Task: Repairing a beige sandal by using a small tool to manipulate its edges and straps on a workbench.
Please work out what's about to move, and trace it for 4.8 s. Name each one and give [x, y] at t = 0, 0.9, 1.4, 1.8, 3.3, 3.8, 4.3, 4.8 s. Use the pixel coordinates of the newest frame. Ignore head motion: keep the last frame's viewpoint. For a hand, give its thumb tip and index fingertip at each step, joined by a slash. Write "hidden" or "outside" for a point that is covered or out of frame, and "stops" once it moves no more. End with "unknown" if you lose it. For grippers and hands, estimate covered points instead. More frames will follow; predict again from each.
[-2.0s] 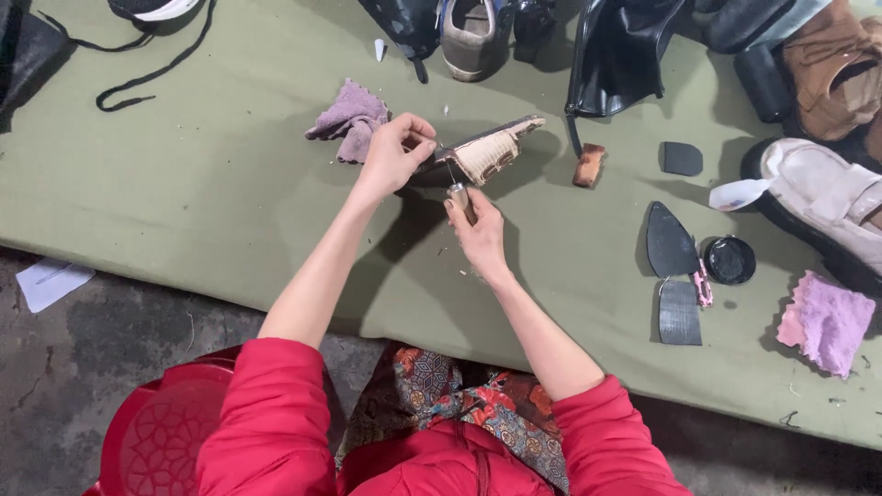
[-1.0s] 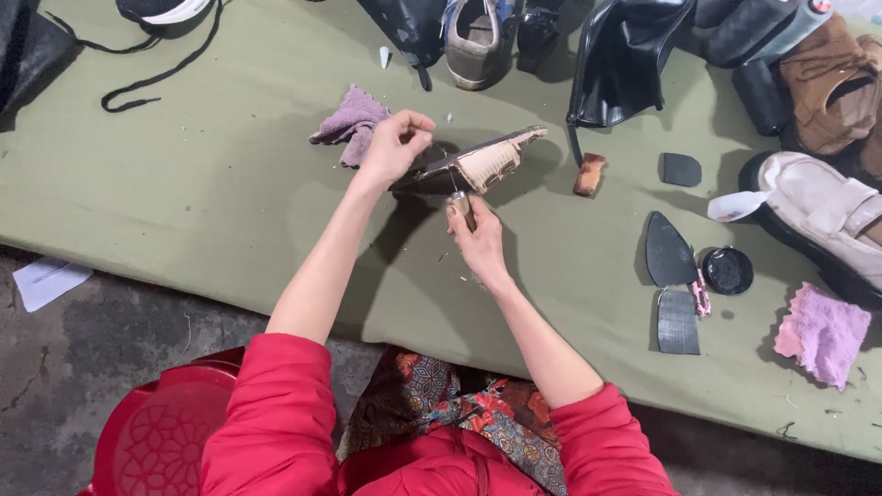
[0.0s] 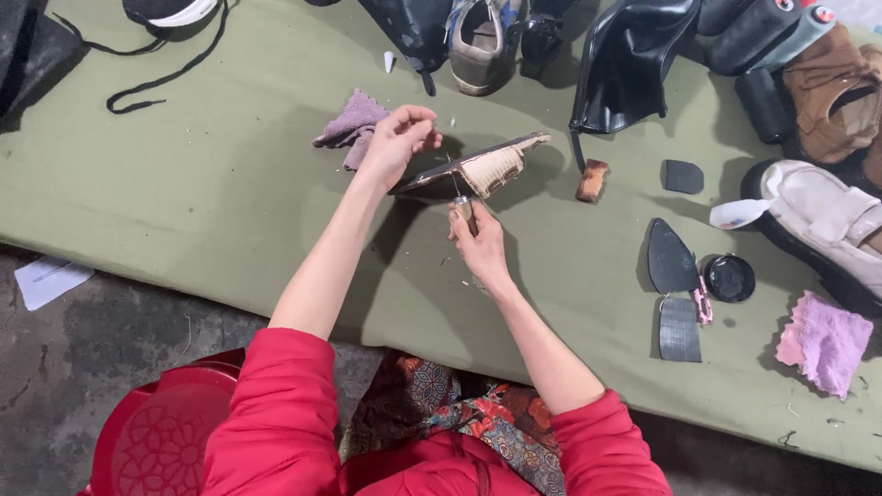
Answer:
left hand: [429, 122]/[432, 114] [441, 179]/[441, 157] [442, 180]/[445, 160] [440, 179]/[440, 149] [445, 178]/[447, 162] [445, 172]/[447, 161] [445, 169]/[446, 158] [445, 178]/[441, 142]
right hand: [455, 213]/[451, 209] [468, 205]/[446, 208] [465, 204]/[447, 206] [465, 205]/[448, 207] [468, 214]/[469, 216] stops

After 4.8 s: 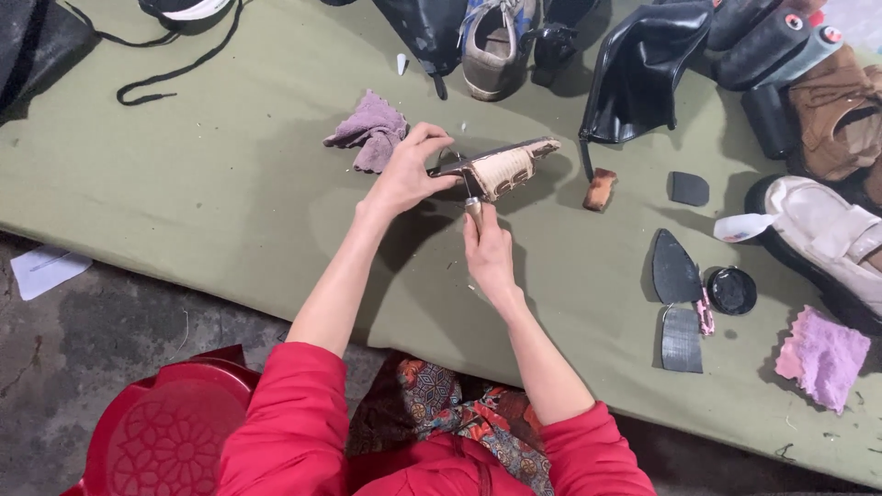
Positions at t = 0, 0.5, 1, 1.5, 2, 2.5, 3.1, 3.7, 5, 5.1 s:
left hand: [454, 181]/[452, 145] [447, 154]/[455, 141] [442, 142]/[441, 136] [442, 121]/[445, 123] [457, 177]/[451, 149] [441, 159]/[463, 139] [445, 158]/[448, 157] [451, 160]/[450, 159] [440, 165]/[448, 156] [449, 187]/[453, 158]

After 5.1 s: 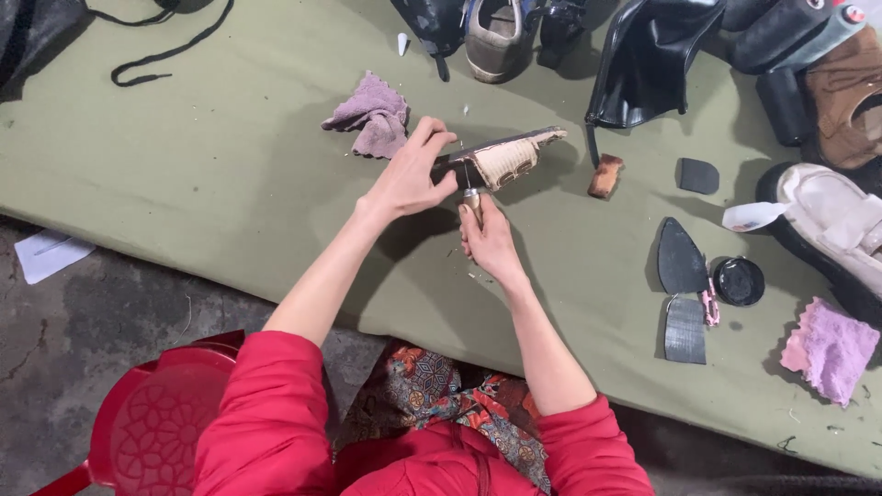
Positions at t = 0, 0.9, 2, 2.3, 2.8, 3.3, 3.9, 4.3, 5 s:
left hand: [449, 172]/[453, 142] [449, 162]/[453, 137] [448, 157]/[452, 133] [447, 159]/[452, 133] [447, 155]/[445, 134] [447, 154]/[446, 135] [452, 145]/[441, 146] stops
right hand: [464, 207]/[460, 215] [474, 208]/[486, 212] [474, 203]/[476, 216] [471, 210]/[485, 216] [472, 206]/[486, 212] [473, 199]/[462, 209] [468, 199]/[478, 212] stops

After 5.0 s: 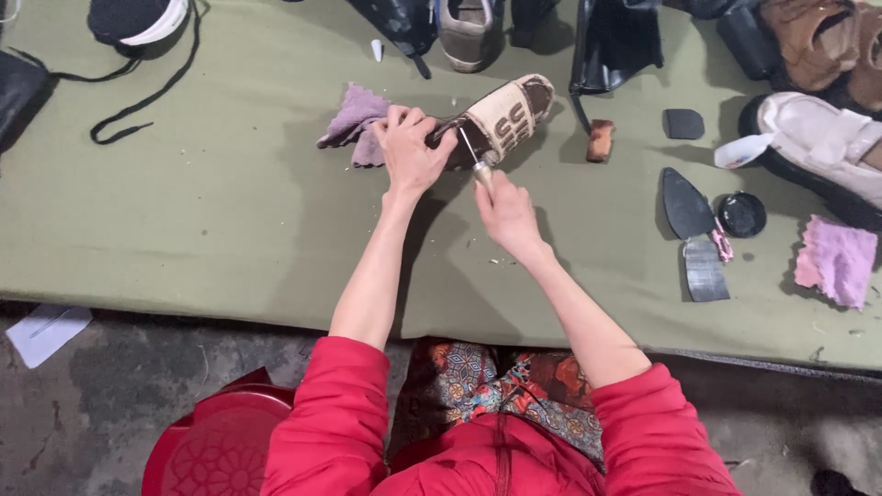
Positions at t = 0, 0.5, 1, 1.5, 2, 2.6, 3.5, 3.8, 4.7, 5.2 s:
wooden-handled awl: [484, 175] [485, 181] [492, 190] [500, 178] [482, 227] [483, 240] stops
left hand: [451, 132]/[438, 140] [450, 131]/[442, 138] [446, 128]/[434, 138] [449, 140]/[442, 133] [444, 134]/[437, 125] [449, 137]/[440, 129] [448, 139]/[439, 129] [449, 139]/[439, 128] [449, 138]/[452, 127] [452, 131]/[453, 132]
right hand: [478, 188]/[489, 195] [487, 176]/[480, 188] [490, 186]/[479, 195] [488, 183]/[492, 197] [479, 220]/[501, 214] [467, 128]/[471, 117] [463, 129]/[465, 120] [464, 140]/[468, 137] [465, 136]/[469, 131] [474, 155]/[485, 131]

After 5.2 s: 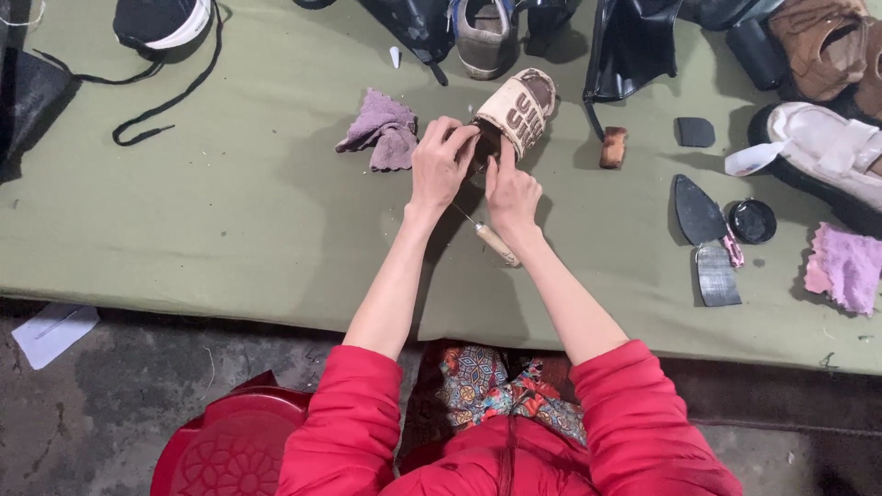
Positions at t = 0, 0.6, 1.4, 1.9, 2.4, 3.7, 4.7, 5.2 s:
right hand: [493, 159]/[504, 135] [488, 140]/[482, 134] [486, 143]/[481, 135] [488, 138]/[479, 136] [489, 137]/[481, 137] [488, 142]/[477, 142] [479, 142]/[469, 145] [478, 142]/[468, 146]

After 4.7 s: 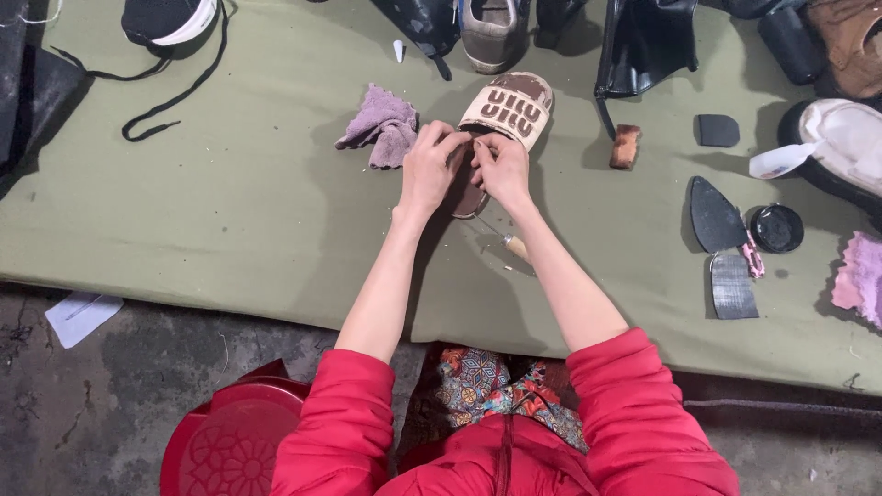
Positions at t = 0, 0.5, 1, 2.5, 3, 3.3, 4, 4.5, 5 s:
beige and brown slide sandal: [496, 131] [495, 130] [496, 132] [492, 139] [493, 138] [492, 139] [512, 141] [515, 140] [497, 138]
left hand: [464, 148]/[469, 143] [466, 142]/[465, 146] [466, 146]/[467, 139] [443, 140]/[451, 132] [452, 149]/[447, 143] [449, 147]/[443, 142] [465, 133]/[470, 138] [445, 121]/[455, 125] [443, 118]/[444, 126]
right hand: [480, 143]/[471, 146] [479, 143]/[469, 147] [482, 143]/[472, 147] [499, 150]/[497, 160] [492, 155]/[488, 158] [490, 141]/[479, 145] [559, 138]/[546, 148] [562, 144]/[550, 155] [519, 162]/[509, 171]

